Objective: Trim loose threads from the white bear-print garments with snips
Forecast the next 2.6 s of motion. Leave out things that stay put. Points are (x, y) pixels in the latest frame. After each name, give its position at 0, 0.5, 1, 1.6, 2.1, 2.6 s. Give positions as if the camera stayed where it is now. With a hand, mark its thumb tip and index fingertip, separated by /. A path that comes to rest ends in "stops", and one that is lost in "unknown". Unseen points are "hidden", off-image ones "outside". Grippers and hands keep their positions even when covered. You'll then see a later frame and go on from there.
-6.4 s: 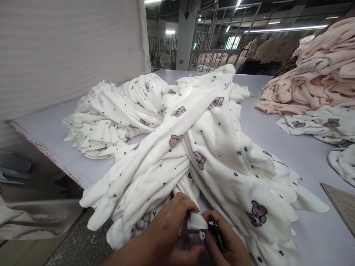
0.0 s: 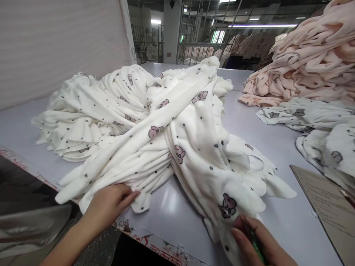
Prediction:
green-handled thread snips: hidden hidden (226, 224) (230, 241) (230, 233) (230, 225)
white bear-print garment: (142, 197) (149, 208) (149, 208) hidden hidden hidden
white bear-print garment: hidden hidden hidden (170, 230) (179, 227) (187, 224)
left hand: (140, 192)/(131, 204) (206, 216)/(201, 216) (210, 221)/(210, 226) (154, 216)/(169, 213) (172, 241)/(169, 205) (182, 214)/(187, 216)

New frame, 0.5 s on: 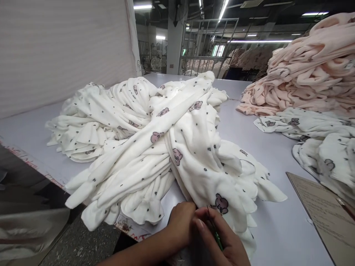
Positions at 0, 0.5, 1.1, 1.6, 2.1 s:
green-handled thread snips: hidden (218, 221) (221, 237) (221, 229) (221, 221)
white bear-print garment: hidden hidden (166, 224) (174, 222) (182, 220)
left hand: (202, 218)/(197, 219) (205, 222)/(205, 227) (152, 210)/(166, 209) (167, 233)/(166, 201) (177, 210)/(182, 213)

